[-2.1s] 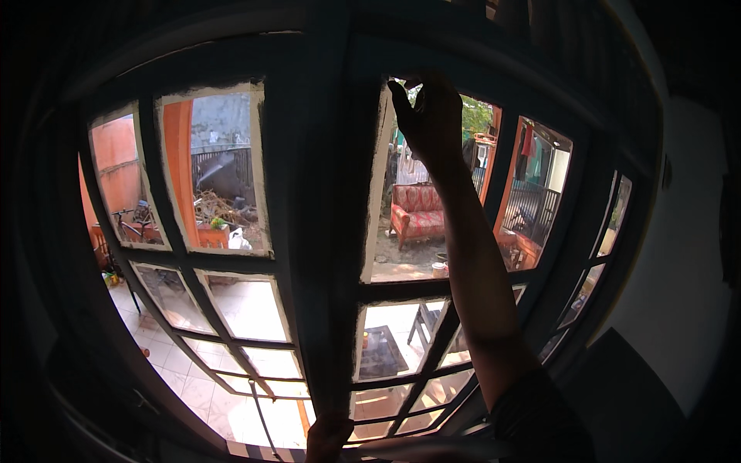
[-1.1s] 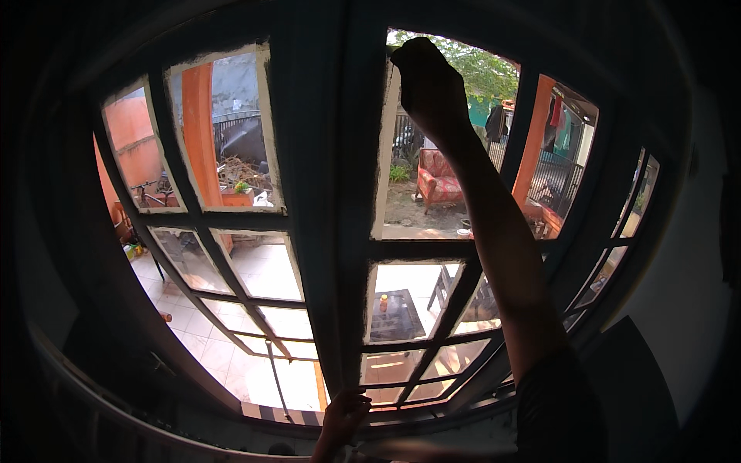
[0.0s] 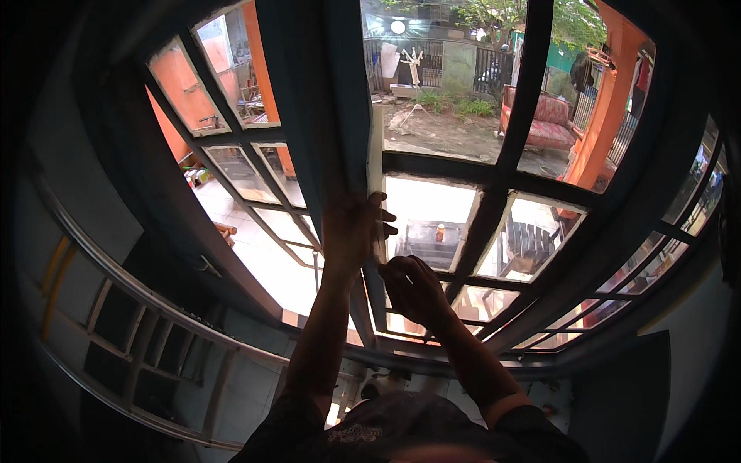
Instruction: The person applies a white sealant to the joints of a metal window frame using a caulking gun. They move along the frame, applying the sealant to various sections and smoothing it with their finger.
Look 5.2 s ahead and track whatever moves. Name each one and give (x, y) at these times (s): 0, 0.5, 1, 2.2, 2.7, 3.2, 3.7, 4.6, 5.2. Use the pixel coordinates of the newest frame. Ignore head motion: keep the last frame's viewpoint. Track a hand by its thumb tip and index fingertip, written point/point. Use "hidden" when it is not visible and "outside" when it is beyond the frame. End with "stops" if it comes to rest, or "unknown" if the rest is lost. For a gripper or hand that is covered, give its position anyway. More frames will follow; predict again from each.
strip of cream masking tape: (376, 174) (369, 138) (353, 113) (368, 155) (364, 162) (364, 179) (359, 167) (362, 166) (349, 163)
left hand: (379, 192)/(383, 198) (383, 169)/(385, 171) (371, 63)/(366, 62) (401, 288)/(398, 278) (393, 300)/(392, 289) (400, 305)/(402, 293) (402, 309)/(401, 300) (408, 324)/(410, 316) (393, 330)/(394, 323)
right hand: (384, 281)/(381, 266) (423, 215)/(448, 181) (374, 117)/(380, 100) (384, 132)/(384, 115) (394, 123)/(388, 118) (388, 141)/(399, 129) (377, 137)/(381, 133) (390, 144)/(400, 126) (367, 148)/(384, 122)

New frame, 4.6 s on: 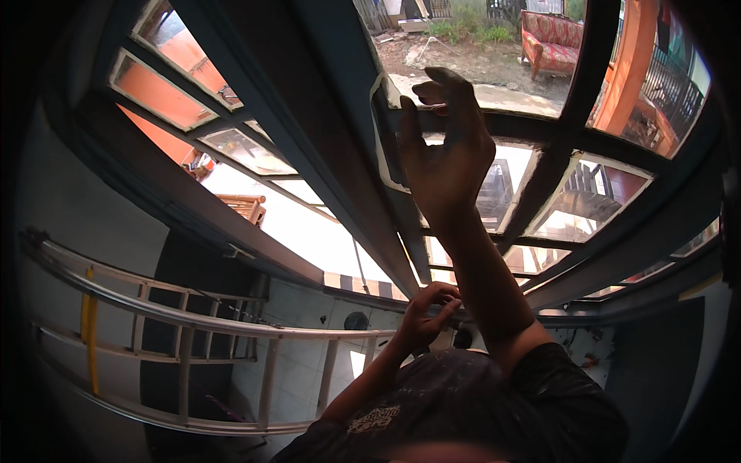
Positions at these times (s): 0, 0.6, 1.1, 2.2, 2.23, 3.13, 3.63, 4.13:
strip of cream masking tape: (380, 137) (361, 134) (374, 130) (375, 99) (374, 101) (352, 21) (463, 163) hidden
left hand: (456, 303)/(458, 293) (440, 311)/(441, 302) (437, 318)/(436, 308) (375, 142)/(350, 113) (373, 140)/(350, 113) (357, 73)/(349, 65) (461, 182)/(445, 180) (583, 278)/(599, 296)
right hand: (414, 98)/(425, 73) (383, 109)/(400, 70) (397, 99)/(400, 91) (400, 111)/(403, 92) (400, 109)/(404, 89) outside (484, 190)/(512, 169) (588, 297)/(623, 262)

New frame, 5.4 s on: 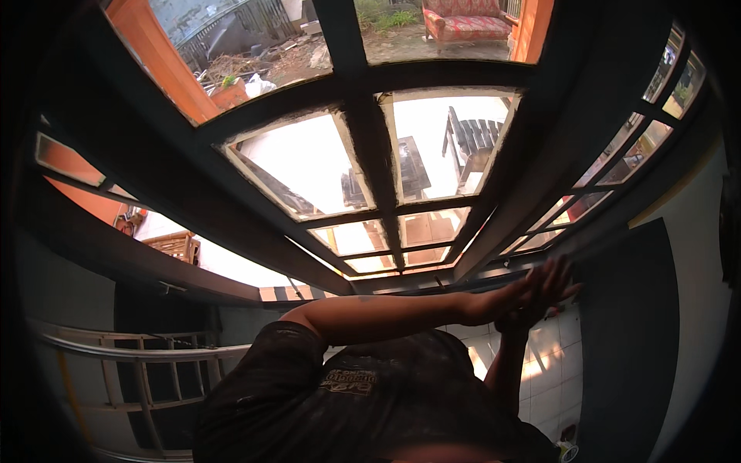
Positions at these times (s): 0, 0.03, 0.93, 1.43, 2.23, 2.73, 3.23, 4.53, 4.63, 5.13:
crumpled bunch of masking tape strips: (449, 93) (449, 93) (449, 93) (449, 93) (412, 91) (495, 105) (543, 148) (523, 129) (520, 126) (529, 124)
left hand: (524, 272)/(548, 273) (523, 280)/(546, 274) (371, 312)/(372, 311) (376, 314)/(372, 311) (386, 279)/(388, 267) (369, 299)/(375, 291) (407, 239)/(415, 219) (469, 126)/(467, 125) (467, 127)/(466, 126) (459, 161)/(461, 159)
right hand: (504, 298)/(546, 262) (529, 288)/(565, 261) (402, 114)/(385, 93) (392, 109)/(380, 100) (378, 107)/(402, 110) (497, 136)/(496, 140) (523, 204)/(518, 209) (510, 90)/(505, 96) (509, 91)/(504, 97) (498, 135)/(495, 140)

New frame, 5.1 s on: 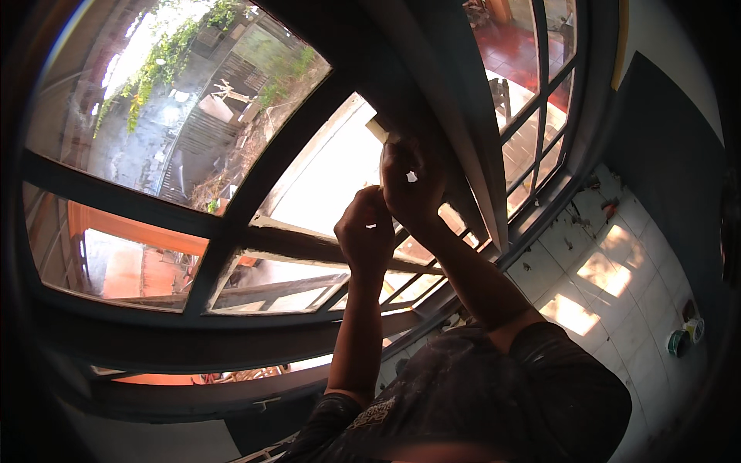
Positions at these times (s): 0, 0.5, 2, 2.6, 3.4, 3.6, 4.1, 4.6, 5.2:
crumpled bunch of masking tape strips: (380, 134) (422, 200) (443, 270) (451, 273) (457, 273) (458, 272) (440, 266) (421, 277) (406, 295)
left hand: (382, 196)/(384, 191) (410, 219)/(412, 200) (444, 314)/(442, 306) (457, 322)/(455, 315) (462, 323)/(461, 317) (464, 322)/(463, 317) (459, 321)/(459, 315) (412, 288)/(418, 278) (401, 287)/(404, 281)
right hand: (388, 149)/(391, 154) (436, 222)/(440, 225) (450, 212)/(441, 197) (446, 201)/(436, 193) (457, 201)/(444, 197) (452, 199)/(442, 195) (447, 208)/(441, 203) (426, 250)/(426, 244) (434, 295)/(431, 283)

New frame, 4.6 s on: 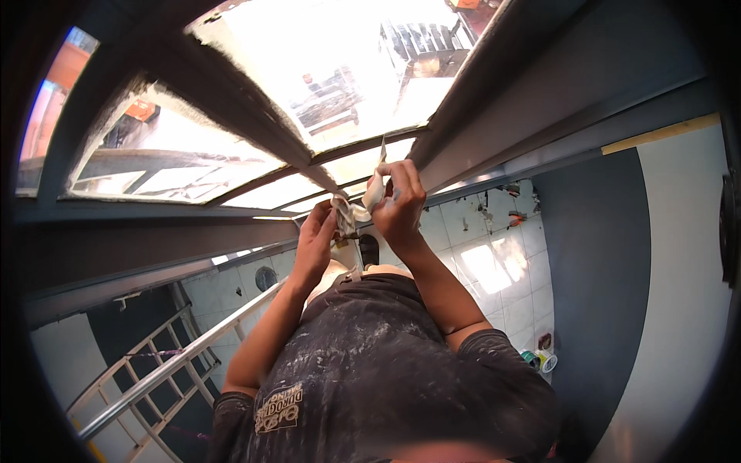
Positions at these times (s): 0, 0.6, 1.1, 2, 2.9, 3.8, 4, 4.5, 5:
crumpled bunch of masking tape strips: (359, 208) (338, 223) (363, 188) (312, 263) (263, 278) (255, 281) (256, 279) (267, 281) (268, 281)
left hand: (336, 213)/(344, 203) (328, 210)/(332, 204) (366, 201)/(365, 189) (320, 272)/(315, 268) (270, 284)/(269, 278) (259, 285)/(259, 280) (261, 285)/(261, 279) (272, 284)/(272, 278) (273, 285)/(274, 278)
right hand: (375, 178)/(380, 172) (369, 237)/(374, 223) (350, 148)/(340, 151) (340, 166)/(341, 157) (241, 33)/(261, 7) (262, 13)/outside (260, 43)/(284, 13) (244, 16)/outside (247, 40)/(256, 5)

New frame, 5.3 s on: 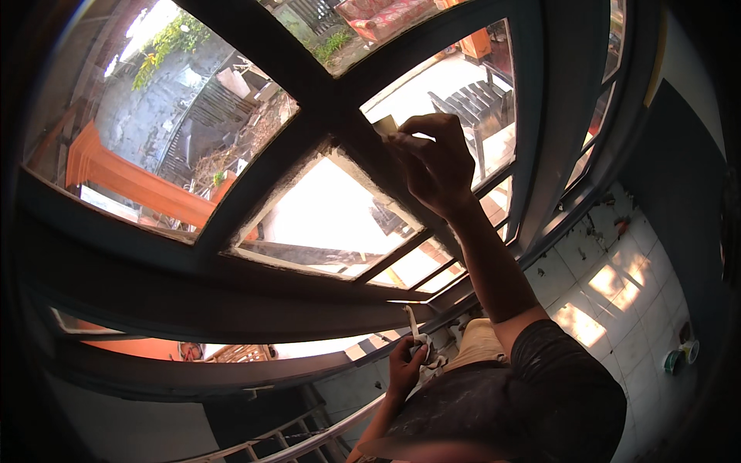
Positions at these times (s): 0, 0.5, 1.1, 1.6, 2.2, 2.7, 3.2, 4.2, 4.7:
crumpled bunch of masking tape strips: (421, 346) (437, 302) (456, 264) (397, 261) (408, 277) (435, 303) (470, 296) (636, 229) hidden
left hand: (426, 347)/(426, 341) (439, 309)/(443, 302) (442, 256)/(445, 241) (379, 252)/(372, 239) (399, 280)/(386, 256) (429, 307)/(429, 301) (460, 298)/(468, 284) (622, 218)/(640, 222) (645, 213)/(632, 199)
right hand: (392, 144)/(393, 136) (477, 267)/(481, 268) (511, 262)/(522, 246) (435, 206)/(438, 189) (437, 214)/(437, 211) (463, 237)/(462, 234) (477, 306)/(482, 288) (643, 216)/(640, 186) (656, 202)/(649, 175)

